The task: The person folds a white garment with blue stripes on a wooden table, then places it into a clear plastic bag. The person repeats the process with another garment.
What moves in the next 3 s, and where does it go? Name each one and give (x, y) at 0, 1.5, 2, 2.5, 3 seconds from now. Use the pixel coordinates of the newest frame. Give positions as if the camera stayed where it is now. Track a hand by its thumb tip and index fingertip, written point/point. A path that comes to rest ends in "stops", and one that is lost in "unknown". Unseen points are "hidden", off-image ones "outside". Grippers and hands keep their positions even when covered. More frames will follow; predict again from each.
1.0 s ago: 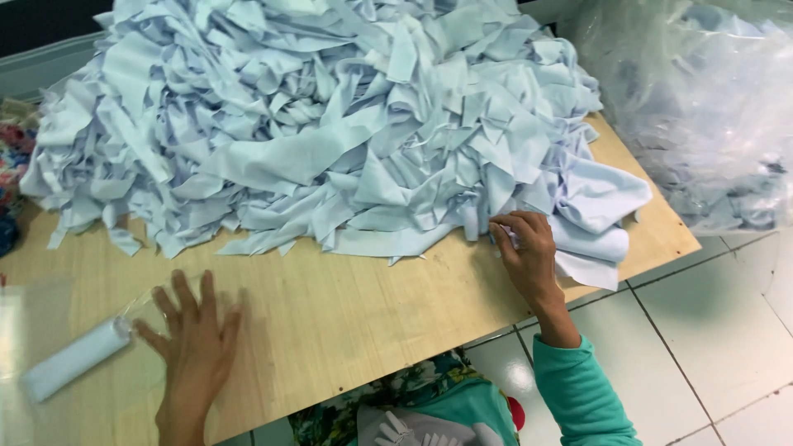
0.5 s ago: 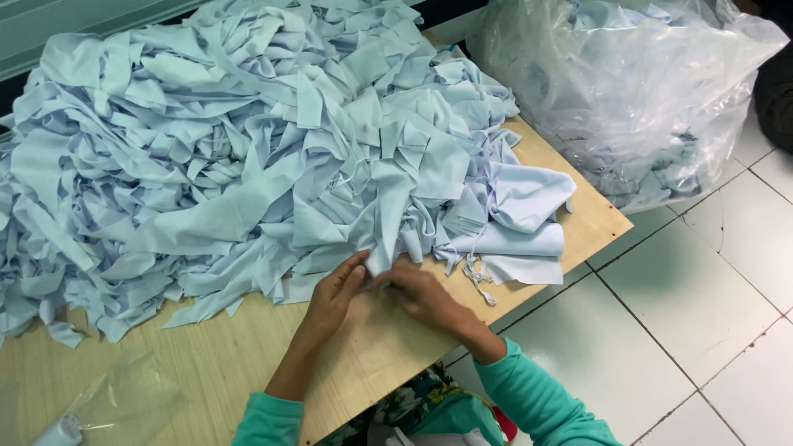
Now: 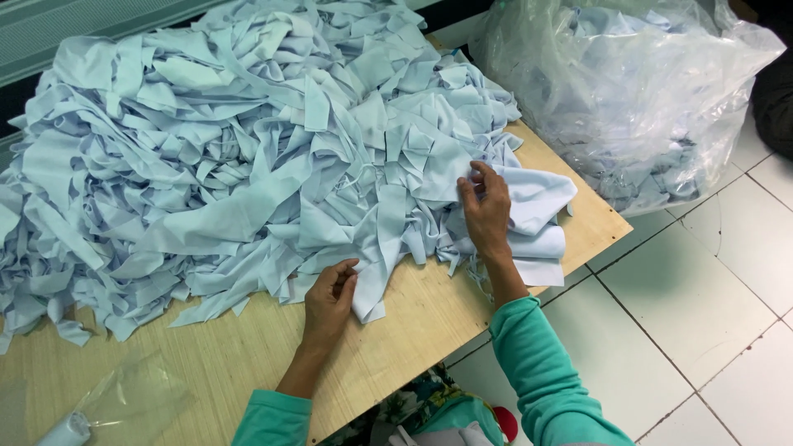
pale blue-white fabric strip: (375, 273) (370, 293) (354, 306) (357, 359) (345, 351)
left hand: (352, 277)/(355, 261) (348, 289)/(355, 270) (330, 303)/(341, 278) (350, 351)/(345, 333) (257, 406)/(270, 389)
right hand: (463, 178)/(472, 165) (379, 267)/(375, 266) (359, 291)/(356, 291) (335, 320)/(334, 318) (390, 283)/(391, 282)

